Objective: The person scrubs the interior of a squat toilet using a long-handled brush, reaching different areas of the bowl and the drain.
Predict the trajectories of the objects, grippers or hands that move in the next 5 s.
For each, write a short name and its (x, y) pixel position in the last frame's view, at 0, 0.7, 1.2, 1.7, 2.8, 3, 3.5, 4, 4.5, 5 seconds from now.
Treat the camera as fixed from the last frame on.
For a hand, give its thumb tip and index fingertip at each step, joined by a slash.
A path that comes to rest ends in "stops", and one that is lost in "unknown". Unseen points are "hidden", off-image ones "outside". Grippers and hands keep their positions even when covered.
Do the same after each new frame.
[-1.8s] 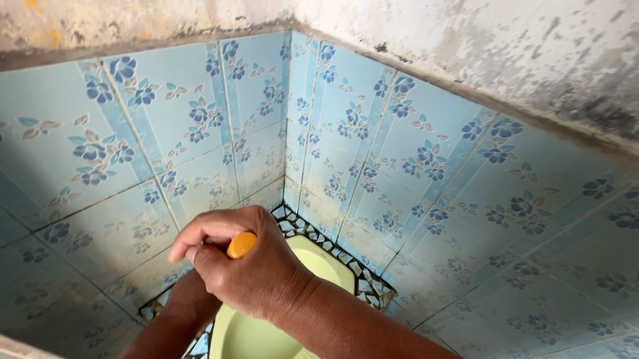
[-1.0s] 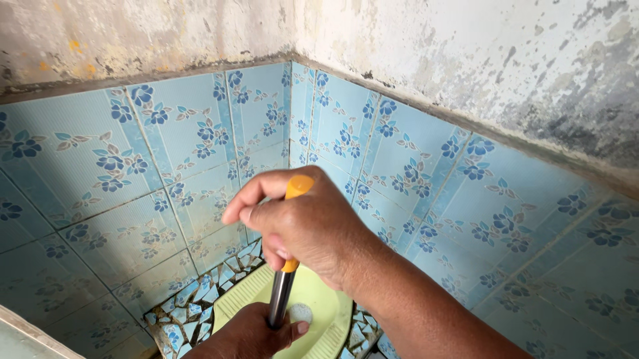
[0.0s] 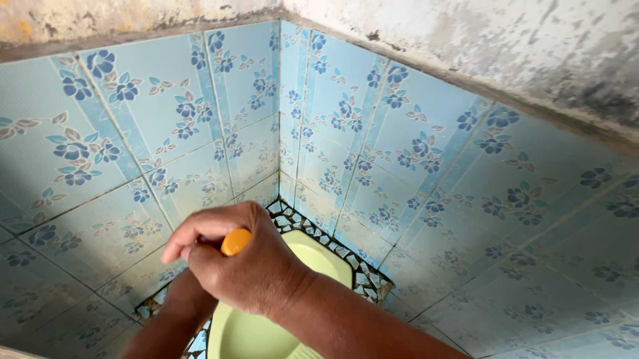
long-handled brush with orange grip: (234, 243) (301, 285) (248, 226) (247, 242) (256, 267) (248, 214) (262, 220) (302, 283) (320, 264) (251, 240)
left hand: (235, 265)/(240, 248) (314, 306)/(296, 321) (227, 261)/(223, 260) (233, 280)/(229, 286) (272, 278)/(261, 289) (238, 263)/(225, 257) (246, 269)/(239, 272) (306, 305)/(293, 305) (329, 304)/(303, 319) (226, 271)/(216, 257)
right hand: (195, 248)/(170, 262) (290, 225)/(269, 230) (186, 233)/(168, 235) (195, 256)/(177, 267) (234, 195)/(214, 200) (193, 221)/(172, 225) (221, 231)/(199, 242) (318, 229)/(298, 233) (316, 160)/(291, 167) (189, 238)/(173, 247)

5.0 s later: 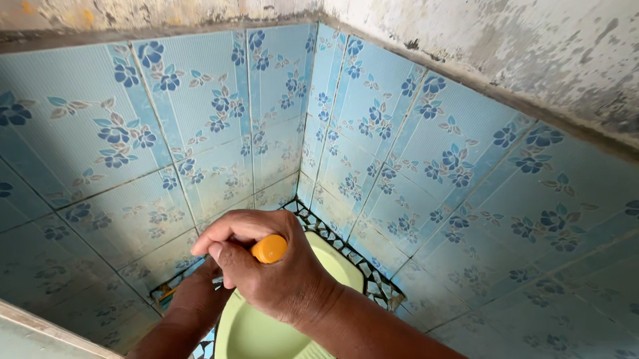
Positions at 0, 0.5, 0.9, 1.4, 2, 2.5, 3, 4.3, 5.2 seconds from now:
long-handled brush with orange grip: (267, 250) (260, 299) (340, 299) (286, 274) (222, 289) (284, 309) (354, 289) (284, 299) (249, 273)
left hand: (238, 280)/(229, 265) (273, 303)/(260, 307) (339, 334)/(325, 330) (299, 290)/(288, 287) (243, 292)/(236, 288) (292, 322)/(280, 321) (362, 330)/(338, 345) (295, 302)/(286, 306) (265, 276)/(252, 268)
right hand: (214, 246)/(198, 254) (267, 261)/(253, 272) (353, 238)/(336, 247) (285, 192)/(263, 197) (230, 268)/(213, 277) (308, 268)/(287, 279) (343, 200)/(343, 168) (281, 250)/(289, 277) (233, 215)/(243, 249)

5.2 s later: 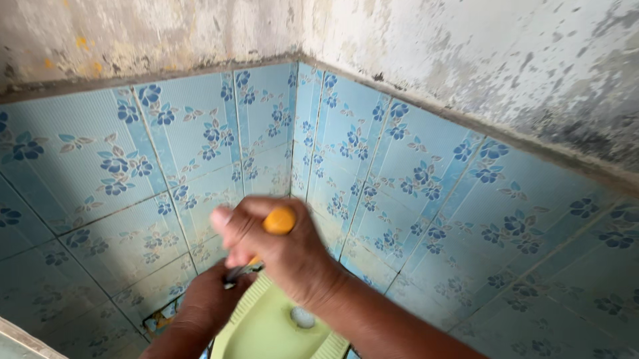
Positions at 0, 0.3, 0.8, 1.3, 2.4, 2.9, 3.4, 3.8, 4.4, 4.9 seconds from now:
long-handled brush with orange grip: (238, 273) (220, 291) (253, 298) (315, 288) (241, 311) (321, 298) (259, 279) (219, 288) (282, 297) (280, 248)
left hand: (254, 280)/(242, 273) (240, 294)/(231, 290) (268, 304)/(257, 307) (315, 318)/(304, 319) (262, 315)/(254, 313) (327, 322)/(313, 333) (275, 283)/(271, 284) (244, 290)/(237, 290) (295, 319)/(287, 322) (287, 264)/(275, 279)
right hand: (221, 214)/(230, 246) (210, 248)/(221, 278) (251, 245)/(268, 279) (312, 208)/(329, 238) (230, 262)/(253, 293) (313, 226)/(344, 254) (240, 210)/(264, 251) (208, 259)/(227, 284) (275, 238)/(297, 262) (329, 152)/(317, 201)

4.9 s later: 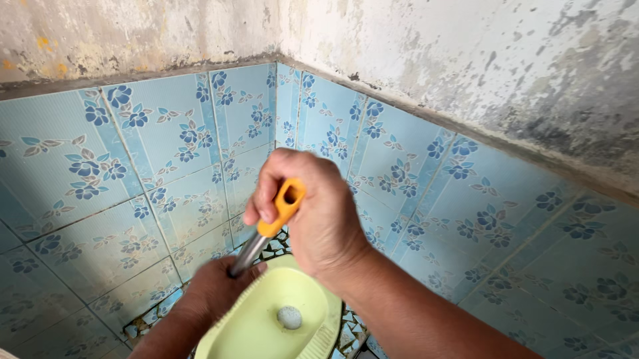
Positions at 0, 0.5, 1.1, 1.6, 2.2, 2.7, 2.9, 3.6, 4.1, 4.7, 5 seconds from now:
long-handled brush with orange grip: (252, 250) (226, 253) (259, 274) (291, 280) (260, 226) (245, 258) (262, 270) (296, 271) (210, 285) (243, 290) (275, 297)
left hand: (265, 268)/(254, 283) (250, 257)/(249, 269) (273, 286)/(264, 299) (304, 305)/(283, 331) (282, 257)/(277, 257) (275, 274)/(269, 276) (290, 285)/(286, 286) (313, 295)/(294, 318) (225, 297)/(218, 296) (252, 309)/(244, 320) (282, 327)/(267, 342)
right hand: (284, 152)/(275, 200) (220, 190)/(238, 224) (266, 205)/(290, 238) (294, 186)/(320, 217) (244, 183)/(254, 229) (250, 198)/(258, 235) (267, 198)/(279, 241) (292, 153)/(316, 198) (230, 202)/(228, 257) (260, 202)/(273, 243) (291, 194)/(307, 231)

